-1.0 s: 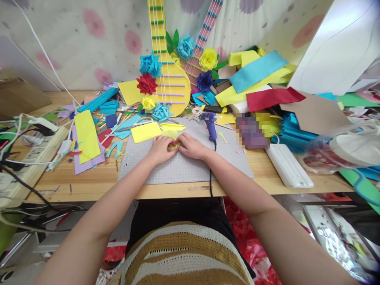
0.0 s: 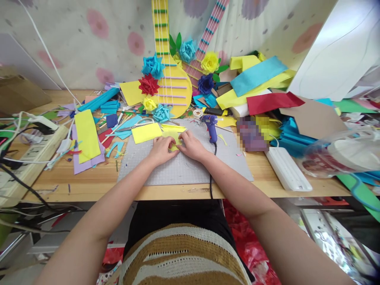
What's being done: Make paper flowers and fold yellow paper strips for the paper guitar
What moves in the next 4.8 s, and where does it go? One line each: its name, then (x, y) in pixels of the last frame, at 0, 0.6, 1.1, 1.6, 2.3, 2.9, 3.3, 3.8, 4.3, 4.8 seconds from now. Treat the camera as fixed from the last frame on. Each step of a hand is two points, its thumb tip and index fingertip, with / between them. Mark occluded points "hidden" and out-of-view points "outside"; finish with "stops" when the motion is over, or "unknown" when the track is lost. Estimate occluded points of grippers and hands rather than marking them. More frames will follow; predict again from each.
left hand: (178, 150)/(175, 145) (157, 146)/(167, 135) (165, 151)/(176, 135) (164, 148)/(173, 133) (159, 146)/(168, 132) (159, 147)/(169, 132) (165, 145)/(169, 132) stops
right hand: (180, 144)/(179, 139) (185, 146)/(174, 139) (189, 141)/(178, 134) (188, 142)/(177, 136) (176, 144)/(174, 144) (177, 142)/(176, 141) (178, 145)/(174, 147) (174, 145)/(175, 146) (173, 148)/(173, 145) (173, 144)/(174, 145)

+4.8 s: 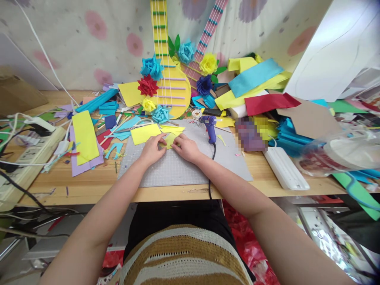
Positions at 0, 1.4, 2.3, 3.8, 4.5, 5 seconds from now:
small yellow paper piece: (170, 141) (170, 141) (171, 141) (174, 147) (172, 148) (176, 145)
left hand: (164, 148)/(167, 135) (167, 148)/(169, 147) (158, 149)/(169, 134) (167, 151)/(175, 142) (164, 151)/(173, 141) (172, 151)/(175, 149)
right hand: (172, 145)/(174, 146) (175, 146)/(172, 143) (180, 147)/(171, 143) (184, 144)/(174, 138) (175, 152)/(172, 146) (187, 148)/(177, 143)

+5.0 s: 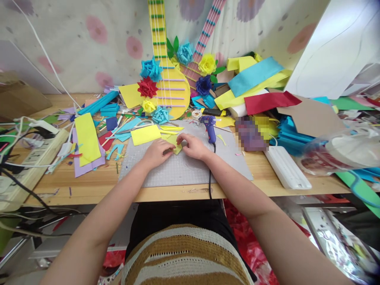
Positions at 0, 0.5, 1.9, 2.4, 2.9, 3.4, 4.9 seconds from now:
left hand: (172, 152)/(175, 149) (176, 153)/(178, 144) (174, 145)/(171, 146) (174, 145)/(171, 146) (174, 145)/(174, 145) (169, 147)/(174, 145) (162, 142)/(166, 133)
right hand: (186, 148)/(177, 144) (187, 142)/(183, 138) (180, 145)/(178, 142) (179, 146)/(177, 143) (180, 145)/(177, 142) (181, 146)/(176, 142) (177, 148)/(176, 144)

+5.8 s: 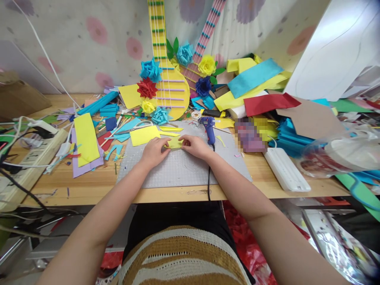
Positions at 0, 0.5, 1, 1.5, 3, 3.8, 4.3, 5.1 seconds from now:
left hand: (168, 149)/(171, 141) (168, 146)/(168, 138) (168, 145)/(168, 139) (168, 146)/(171, 146) (161, 141)/(163, 138) (172, 144)/(170, 144) (177, 147)/(178, 145) (167, 144)/(166, 140)
right hand: (183, 147)/(178, 142) (183, 145)/(180, 140) (183, 144)/(181, 139) (182, 143)/(181, 143) (188, 142)/(186, 139) (188, 142)/(186, 138) (190, 138)/(188, 136) (184, 143)/(181, 146)

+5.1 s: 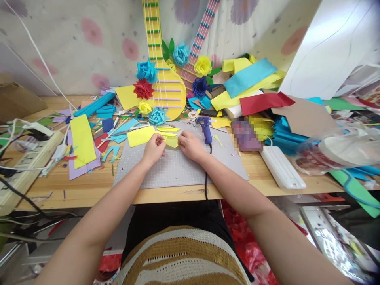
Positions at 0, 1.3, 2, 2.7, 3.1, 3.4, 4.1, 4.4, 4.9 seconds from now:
left hand: (164, 145)/(163, 140) (164, 147)/(163, 139) (164, 147)/(159, 135) (163, 149)/(164, 148) (163, 149)/(167, 149) (170, 148)/(167, 149) (159, 150)/(166, 149) (163, 145)/(166, 144) (167, 148)/(165, 145)
right hand: (182, 144)/(178, 146) (180, 145)/(179, 140) (182, 146)/(180, 141) (181, 147)/(178, 144) (180, 146)/(177, 147) (174, 147)/(176, 146) (183, 147)/(178, 146) (181, 143)/(178, 142) (179, 145)/(178, 141)

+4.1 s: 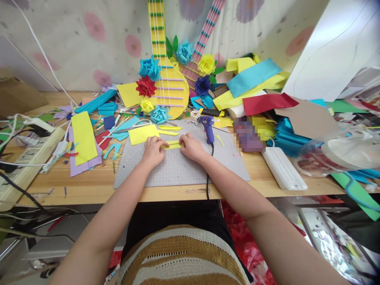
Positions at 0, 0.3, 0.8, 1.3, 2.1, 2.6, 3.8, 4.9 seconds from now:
small yellow paper piece: (173, 144) (173, 145) (173, 145) (172, 147) (169, 148) (169, 146) (180, 139) (178, 141)
left hand: (161, 149)/(168, 147) (165, 143)/(168, 142) (169, 146)/(167, 144) (165, 147)/(166, 146) (169, 150)/(168, 147) (173, 148)/(172, 148) (180, 141)/(176, 144) (180, 146)/(175, 147)
right hand: (184, 146)/(180, 144) (183, 142)/(180, 141) (181, 144)/(179, 140) (181, 145)/(178, 145) (177, 150)/(175, 148) (177, 147)/(175, 144) (180, 139)/(179, 135) (180, 136)/(182, 132)

